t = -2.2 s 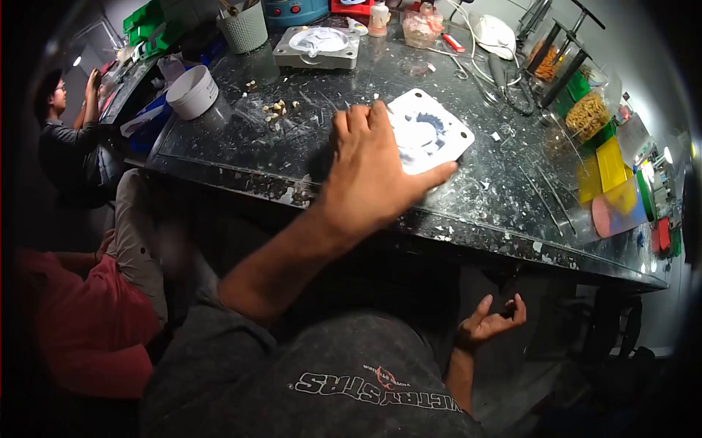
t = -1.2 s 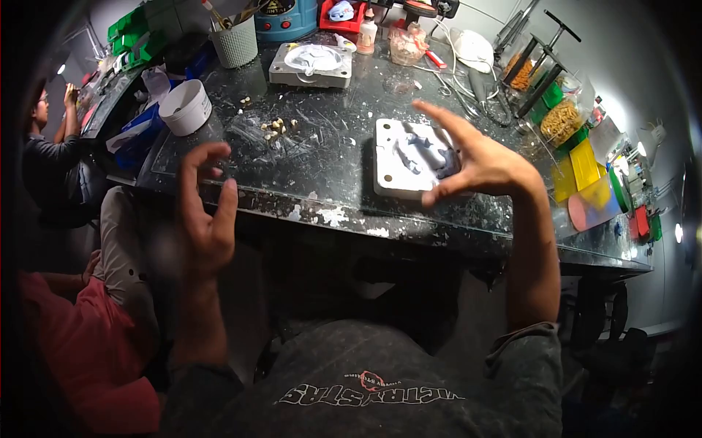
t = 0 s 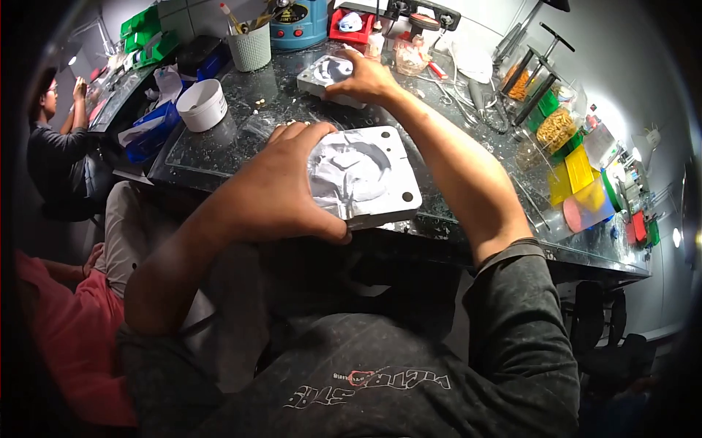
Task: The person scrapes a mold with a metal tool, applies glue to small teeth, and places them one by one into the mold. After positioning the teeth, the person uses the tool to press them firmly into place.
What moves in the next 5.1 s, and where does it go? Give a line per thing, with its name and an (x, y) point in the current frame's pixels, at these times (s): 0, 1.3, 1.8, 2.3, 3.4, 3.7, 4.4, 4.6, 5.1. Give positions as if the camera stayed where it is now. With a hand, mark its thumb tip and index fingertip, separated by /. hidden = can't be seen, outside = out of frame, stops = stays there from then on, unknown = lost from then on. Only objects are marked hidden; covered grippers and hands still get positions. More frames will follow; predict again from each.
metal mold half with white plaster cavity: (356, 175) (413, 185) stops
small white glue bottle: hidden hidden hidden hidden (373, 50) (455, 105) (457, 117) stops
right hand: (327, 93)/(341, 48) (491, 175)/(490, 166) unknown

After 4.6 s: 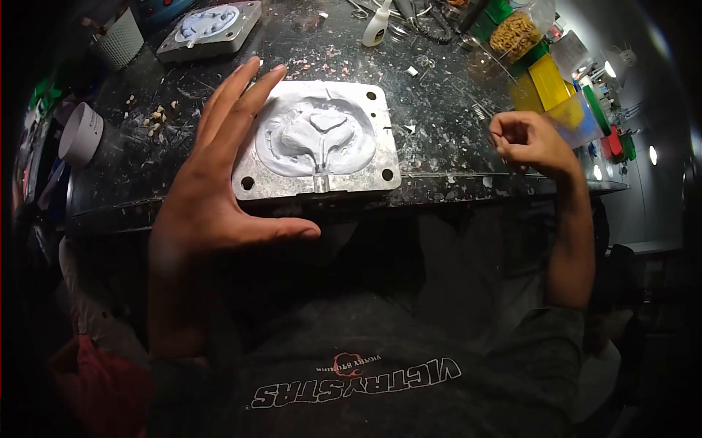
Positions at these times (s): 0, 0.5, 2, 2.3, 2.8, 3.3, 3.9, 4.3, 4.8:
metal mold half with white plaster cavity: (317, 138) (312, 144) (316, 143) (318, 144) (318, 143) (317, 142) (318, 152) (315, 174) (315, 150)
thin metal carving tool: hidden (417, 182) (413, 134) (421, 173) (403, 213) (403, 128) (536, 142) (524, 161) (401, 192)
left hand: (309, 224)/(278, 70) (302, 213)/(260, 68) (295, 208)/(267, 79) (299, 208)/(265, 78) (293, 213)/(264, 81) (289, 209)/(264, 81) (299, 215)/(263, 81) (225, 125)/(233, 100) (301, 221)/(255, 87)
right hand: (498, 153)/(504, 147) (373, 184)/(367, 159) (393, 143)/(381, 147) (356, 179)/(368, 158) (334, 181)/(345, 167) (380, 134)/(369, 138) (516, 133)/(515, 103) (552, 163)/(513, 116) (362, 207)/(378, 173)

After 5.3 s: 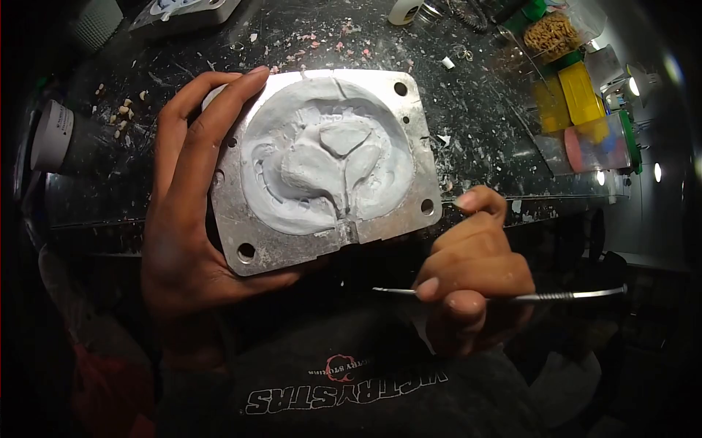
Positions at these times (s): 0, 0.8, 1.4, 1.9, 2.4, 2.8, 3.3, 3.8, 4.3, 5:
thin metal carving tool: (499, 297) (475, 259) (490, 248) (479, 167) (488, 188) (470, 131) (471, 279) (496, 252) (581, 215) (575, 189)
right hand: (419, 330)/(419, 271) (374, 264)/(386, 230) (368, 256)/(379, 219) (377, 200)/(377, 196) (385, 204)/(381, 192) (384, 177)/(381, 180) (361, 290)/(375, 247) (396, 284)/(395, 272) (601, 213)/(533, 182) (585, 182)/(557, 122)

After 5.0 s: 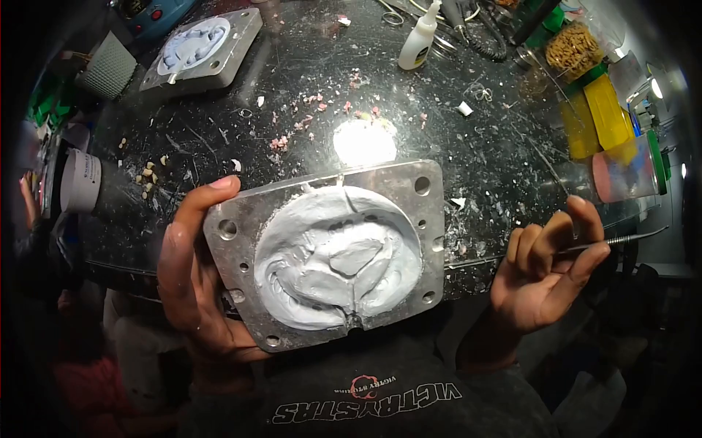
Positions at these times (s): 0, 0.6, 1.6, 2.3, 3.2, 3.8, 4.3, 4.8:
metal mold half with white plaster cavity: (332, 254) (350, 249) (336, 236) stops
small white glue bottle: (418, 42) (418, 42) (418, 42) (418, 42) (418, 42) (413, 35) (545, 213) (525, 239)
thin metal carving tool: (592, 245) (571, 252) hidden (542, 216) stops
left hand: (256, 281)/(178, 222) (232, 209)/(260, 175) (328, 338)/(217, 176) (125, 138)/(120, 122) (104, 137)/(103, 132) (155, 245)/(155, 229) (164, 234)/(166, 216) (183, 227)/(186, 210)
right hand: (598, 253)/(574, 188) (600, 248)/(592, 183) (541, 216)/(557, 182) (396, 260)/(400, 241) (402, 288)/(404, 266) (402, 58)/(400, 12) (533, 229)/(534, 187) (533, 247)/(526, 223)

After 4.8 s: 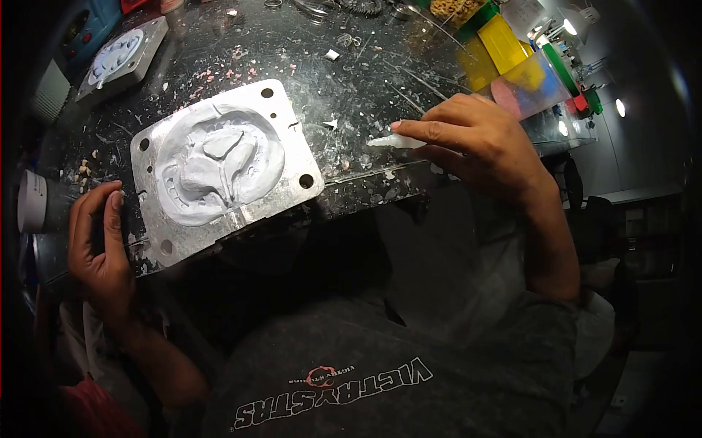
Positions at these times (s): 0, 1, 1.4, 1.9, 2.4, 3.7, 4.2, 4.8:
small white glue bottle: (406, 140) (387, 53) (231, 109) stops
small ivory artificial tooth: hidden (79, 247) (123, 271) (204, 302) (206, 305) (209, 316) (215, 325) hidden
left hand: (109, 198)/(111, 183) (68, 259)/(69, 233) (176, 339)/(174, 322) (188, 304)/(191, 289) (199, 317)/(198, 298) (196, 329)/(199, 311) (203, 332)/(200, 318) (190, 314)/(193, 297)
right hand: (423, 152)/(402, 126) (392, 51)/(392, 20) (193, 342)/(173, 325) (217, 301)/(196, 284) (220, 310)/(201, 307) (219, 317)/(206, 315) (222, 321)/(209, 319) (209, 304)/(187, 296)

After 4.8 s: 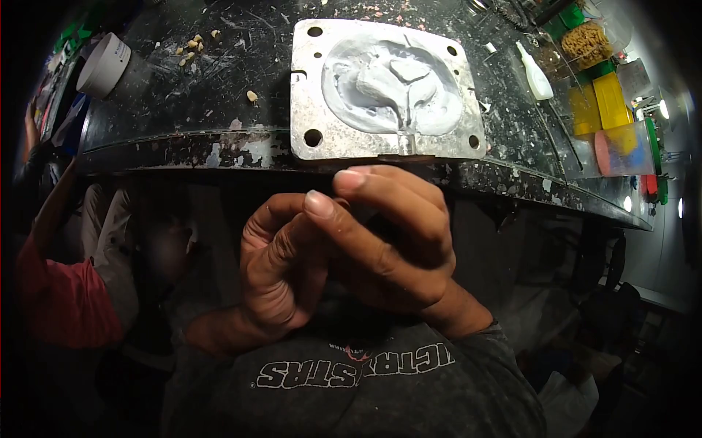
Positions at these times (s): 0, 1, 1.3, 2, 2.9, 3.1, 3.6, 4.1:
small ivory artificial tooth: hidden (326, 215) (327, 222) (329, 229) (327, 222) (325, 216) stops
left hand: (292, 227)/(306, 210) (304, 234)/(312, 201) (303, 234)/(312, 205) (303, 233)/(313, 209) (307, 231)/(312, 204) (306, 227)/(311, 197) (314, 229)/(307, 202) (311, 232)/(311, 211)
right hand: (319, 224)/(324, 201) (343, 232)/(337, 217) (340, 232)/(332, 221) (341, 239)/(332, 236) (327, 245)/(370, 229) (346, 244)/(378, 234) (339, 221)/(343, 211) (335, 218)/(339, 203)

